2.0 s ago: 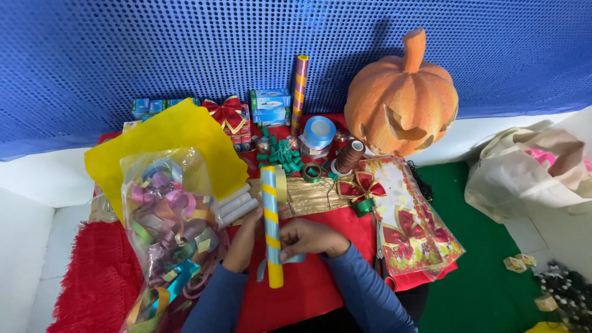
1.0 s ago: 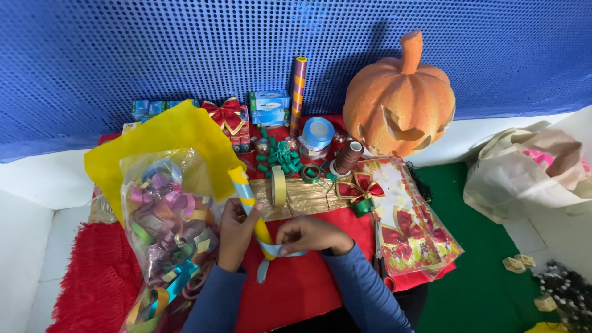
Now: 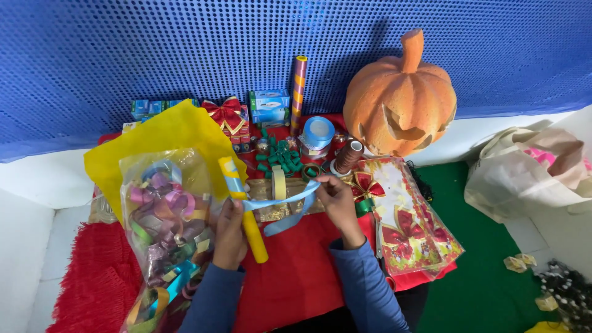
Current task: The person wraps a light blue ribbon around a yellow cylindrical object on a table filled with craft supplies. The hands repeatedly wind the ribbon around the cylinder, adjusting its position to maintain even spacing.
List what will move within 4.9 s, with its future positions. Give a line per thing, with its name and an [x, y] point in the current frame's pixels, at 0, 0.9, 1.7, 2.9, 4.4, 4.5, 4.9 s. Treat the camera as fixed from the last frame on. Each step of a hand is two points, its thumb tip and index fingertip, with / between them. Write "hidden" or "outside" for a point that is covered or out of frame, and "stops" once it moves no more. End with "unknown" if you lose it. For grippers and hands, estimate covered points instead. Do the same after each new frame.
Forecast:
yellow cylinder: [243, 210] [275, 226] [286, 214] [303, 209] [286, 197] [284, 193] [289, 195]
light blue ribbon: [289, 199] [281, 226] [289, 221] [287, 193] [289, 206] [292, 206] [300, 196]
left hand: [236, 199]/[243, 195] [263, 206]/[279, 220] [287, 217]/[278, 211] [284, 220]/[283, 210] [281, 218]/[282, 230] [279, 216]/[282, 229] [284, 216]/[287, 219]
right hand: [314, 185]/[314, 179] [282, 207]/[280, 205] [290, 201]/[290, 190] [312, 189]/[310, 180] [290, 202]/[292, 196] [294, 199]/[296, 199] [307, 191]/[308, 192]

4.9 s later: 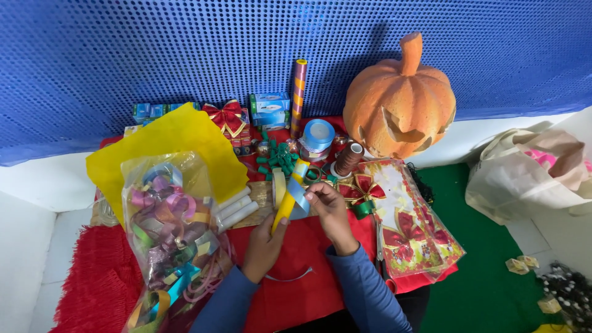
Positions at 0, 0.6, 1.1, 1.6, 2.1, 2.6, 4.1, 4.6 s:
yellow cylinder: [290, 198] [291, 200] [292, 199] [284, 208] [287, 217] [280, 228] [270, 239] [272, 243]
light blue ribbon: [301, 199] [307, 195] [310, 194] [303, 196] [300, 202] [287, 214] [275, 221] [276, 223]
left hand: [284, 219]/[288, 222] [286, 221]/[287, 221] [286, 221]/[288, 218] [277, 215]/[290, 228] [278, 219]/[290, 239] [272, 215]/[295, 224] [257, 210]/[273, 244] [266, 220]/[272, 250]
right hand: [307, 193]/[308, 194] [315, 189]/[314, 191] [320, 187]/[318, 190] [310, 190]/[309, 191] [305, 194]/[301, 189] [291, 211]/[284, 204] [279, 220]/[281, 219] [279, 223]/[279, 221]

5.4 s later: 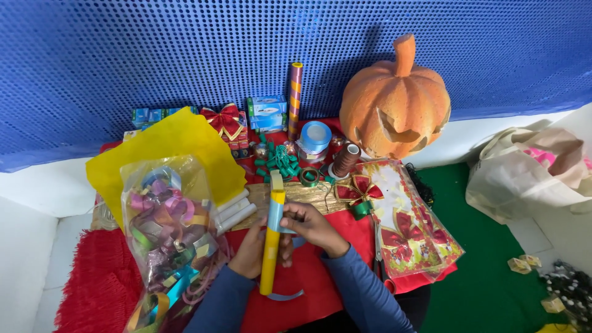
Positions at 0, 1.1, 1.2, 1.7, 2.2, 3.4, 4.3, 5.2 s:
yellow cylinder: [272, 242] [273, 222] [272, 223] [272, 223] [270, 227] [271, 229] [278, 216] [276, 216]
light blue ribbon: [277, 222] [280, 207] [279, 207] [280, 208] [277, 210] [278, 213] [286, 203] [281, 205]
left hand: [267, 214]/[287, 243] [273, 212]/[280, 210] [271, 213]/[280, 212] [269, 213]/[279, 217] [263, 214]/[276, 222] [265, 212]/[281, 228] [283, 220]/[277, 213] [271, 214]/[274, 205]
right hand: [280, 222]/[273, 220] [282, 203]/[280, 198] [281, 205]/[279, 199] [287, 203]/[287, 206] [282, 208]/[284, 211] [280, 214]/[275, 211] [286, 202]/[284, 199] [286, 206]/[283, 197]

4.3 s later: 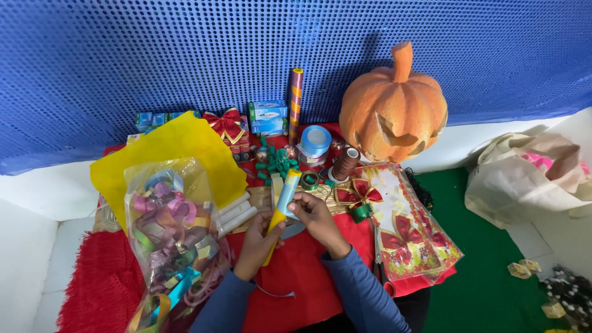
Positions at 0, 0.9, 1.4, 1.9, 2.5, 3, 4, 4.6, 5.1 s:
yellow cylinder: [278, 218] [276, 218] [277, 219] [275, 219] [274, 220] [275, 223] [285, 201] [281, 199] [274, 211]
left hand: [283, 222]/[277, 216] [272, 216]/[274, 208] [273, 217]/[273, 196] [270, 216]/[268, 195] [264, 215]/[278, 202] [266, 217]/[283, 212] [281, 222]/[277, 211] [276, 219]/[276, 214] [269, 215]/[277, 215]

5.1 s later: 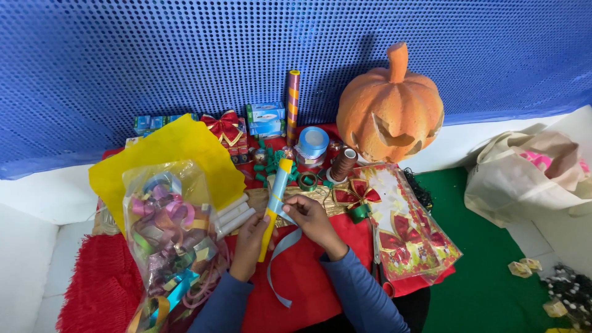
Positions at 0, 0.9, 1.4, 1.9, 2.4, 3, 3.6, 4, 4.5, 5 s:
yellow cylinder: [273, 212] [275, 217] [275, 216] [276, 215] [275, 215] [278, 210] [279, 209] [279, 208] [279, 200] [280, 201]
left hand: [268, 216]/[275, 216] [266, 217]/[276, 230] [267, 216]/[280, 232] [266, 217]/[280, 231] [266, 217]/[279, 230] [273, 216]/[283, 222] [278, 219]/[279, 214] stops

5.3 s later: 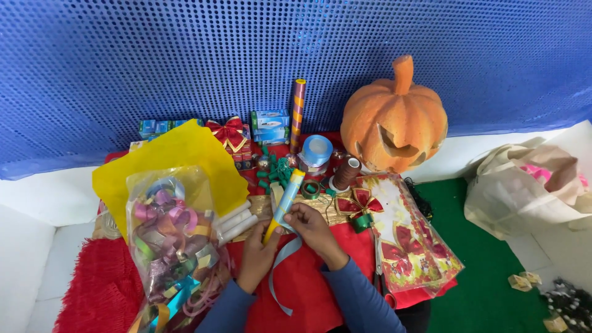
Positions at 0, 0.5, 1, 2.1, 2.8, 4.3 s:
light blue ribbon: [281, 216] [280, 216] [279, 215] [275, 217] [277, 218] [276, 227]
left hand: [279, 228]/[278, 226] [275, 228]/[279, 224] [275, 227]/[278, 226] [271, 226]/[277, 229] [270, 222]/[277, 232] [265, 221]/[272, 237]
right hand: [285, 216]/[283, 214] [284, 215]/[282, 214] [283, 216]/[282, 214] [281, 218]/[284, 223] [280, 220]/[286, 223] [278, 231]/[290, 215]

